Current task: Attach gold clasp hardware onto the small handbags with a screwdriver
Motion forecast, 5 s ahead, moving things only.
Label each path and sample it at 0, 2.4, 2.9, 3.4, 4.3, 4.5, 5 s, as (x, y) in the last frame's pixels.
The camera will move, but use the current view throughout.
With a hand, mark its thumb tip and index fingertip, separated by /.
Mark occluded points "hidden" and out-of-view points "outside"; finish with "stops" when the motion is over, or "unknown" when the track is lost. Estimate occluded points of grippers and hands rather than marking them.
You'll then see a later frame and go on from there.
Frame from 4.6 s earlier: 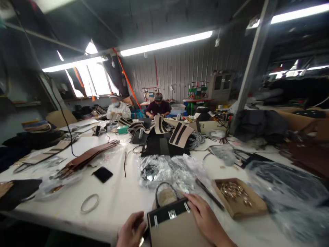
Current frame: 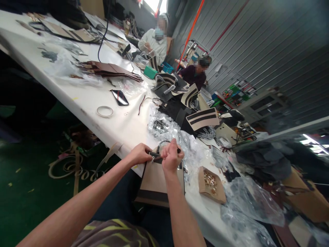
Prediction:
beige and black handbag: (158, 182) (160, 180) (159, 178) (165, 184) (170, 165) (167, 179) (168, 182)
dark metal pliers: (161, 156) (166, 152) hidden hidden (199, 175) (200, 175) (202, 176)
left hand: (152, 159)/(152, 160) (152, 159)/(153, 157) (152, 158)/(153, 155) (152, 158)/(153, 157) (156, 159)/(155, 154) (157, 158)/(154, 152) (158, 157)/(155, 151)

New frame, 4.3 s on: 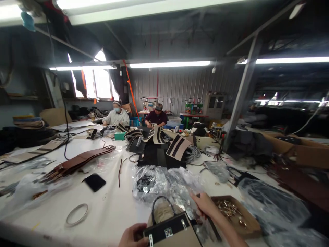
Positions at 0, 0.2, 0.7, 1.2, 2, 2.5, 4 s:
beige and black handbag: (172, 235) outside outside outside outside outside outside
long beige tape strip: outside outside outside outside outside hidden (167, 233)
left hand: (151, 241)/(151, 231) (150, 240)/(149, 228) (152, 235)/(149, 226) outside outside unknown
right hand: (188, 192)/(197, 202) (192, 199)/(189, 196) (186, 222)/(178, 209) (185, 222)/(179, 210) (177, 238)/(166, 228) (176, 233)/(170, 224) (174, 226)/(173, 217)

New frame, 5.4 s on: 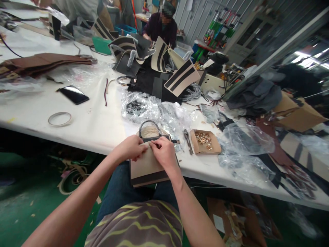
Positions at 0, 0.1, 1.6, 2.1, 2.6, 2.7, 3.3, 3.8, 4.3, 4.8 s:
long beige tape strip: (148, 144) (147, 144) (152, 162) (147, 171) (147, 170) (146, 171) (143, 166) (135, 153) stops
left hand: (149, 147)/(141, 154) (147, 148)/(140, 153) (143, 167)/(154, 156) (145, 174)/(143, 180) (134, 173)/(137, 180) (134, 175)/(140, 178) (145, 169)/(145, 181) (138, 154)/(142, 162) (138, 153)/(142, 161) (142, 156)/(144, 165)
right hand: (152, 142)/(150, 144) (151, 143)/(150, 146) (158, 164)/(152, 167) (151, 163)/(151, 168) unknown

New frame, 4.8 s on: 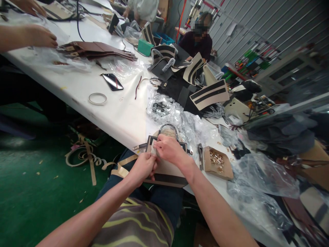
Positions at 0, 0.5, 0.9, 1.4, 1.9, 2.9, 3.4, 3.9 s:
beige and black handbag: (167, 165) (167, 165) (167, 165) (167, 165) (167, 165) (167, 165) (170, 160) (176, 165)
long beige tape strip: (154, 150) (156, 155) (158, 161) (180, 161) (184, 155) (183, 155) (202, 182) (136, 141)
left hand: (161, 153)/(159, 162) (165, 161)/(165, 170) (162, 166)/(161, 174) (185, 164)/(182, 179) (189, 156)/(189, 166) (188, 157)/(190, 165) (199, 180)/(197, 195) (148, 147)/(142, 150)
right hand: (155, 144)/(157, 150) (157, 145)/(157, 148) (168, 143)/(160, 145) (185, 156)/(182, 159) (187, 146)/(184, 149) (183, 148)/(179, 149) (183, 149)/(181, 153) (188, 143)/(190, 147)

